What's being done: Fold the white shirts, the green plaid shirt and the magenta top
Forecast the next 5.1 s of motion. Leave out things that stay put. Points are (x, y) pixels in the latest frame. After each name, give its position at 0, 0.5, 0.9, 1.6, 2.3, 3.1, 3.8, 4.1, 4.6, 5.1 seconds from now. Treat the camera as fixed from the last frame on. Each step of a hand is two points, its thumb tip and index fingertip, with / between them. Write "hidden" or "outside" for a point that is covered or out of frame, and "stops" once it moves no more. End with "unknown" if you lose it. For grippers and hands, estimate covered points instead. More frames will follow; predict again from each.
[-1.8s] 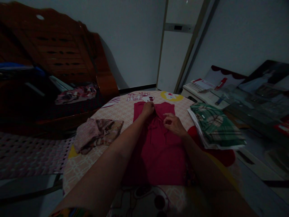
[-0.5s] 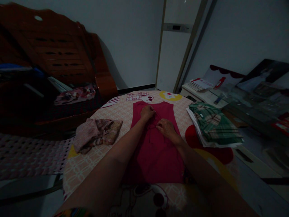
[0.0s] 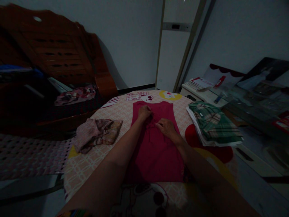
magenta top: (154, 137) (155, 137) (155, 138) (154, 138) (154, 139) (155, 124) (155, 123) stops
left hand: (150, 113)/(151, 110) (157, 117)/(160, 112) (149, 116)/(152, 112) (145, 146)/(145, 143) (144, 148)/(144, 147) (144, 105)/(145, 103) (146, 106)/(148, 105) (145, 114)/(146, 108) (130, 124)/(130, 122) (134, 133)/(129, 136)
right hand: (156, 124)/(157, 127) (156, 128)/(152, 127) (166, 124)/(161, 123) (169, 147)/(168, 142) (171, 148)/(172, 147) (167, 105)/(167, 104) (164, 106)/(163, 106) (166, 116)/(165, 112) (165, 137)/(164, 134) (179, 132)/(180, 136)

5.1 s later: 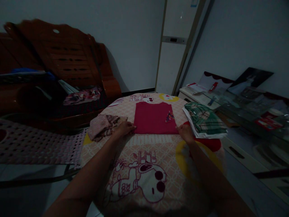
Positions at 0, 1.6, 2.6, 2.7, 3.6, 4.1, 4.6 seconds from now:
magenta top: (155, 119) (155, 119) (154, 128) (154, 130) stops
left hand: (138, 127)/(133, 129) (139, 133)/(146, 130) (133, 145)/(136, 148) (135, 146)/(136, 149) (139, 115)/(141, 111) (139, 114)/(140, 113) (139, 112)/(139, 111)
right hand: (176, 127)/(177, 131) (171, 135)/(167, 133) (177, 145)/(173, 147) (175, 146)/(174, 148) (170, 114)/(167, 110) unknown

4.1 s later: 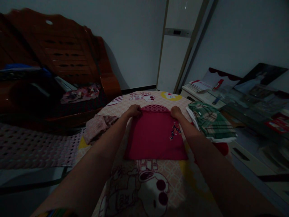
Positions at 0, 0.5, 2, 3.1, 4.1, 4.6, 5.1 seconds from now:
magenta top: (156, 135) (156, 134) (157, 142) stops
left hand: (139, 114)/(141, 113) (139, 112)/(140, 110) (143, 129)/(143, 131) (172, 151)/(178, 144) (134, 125)/(134, 124) unknown

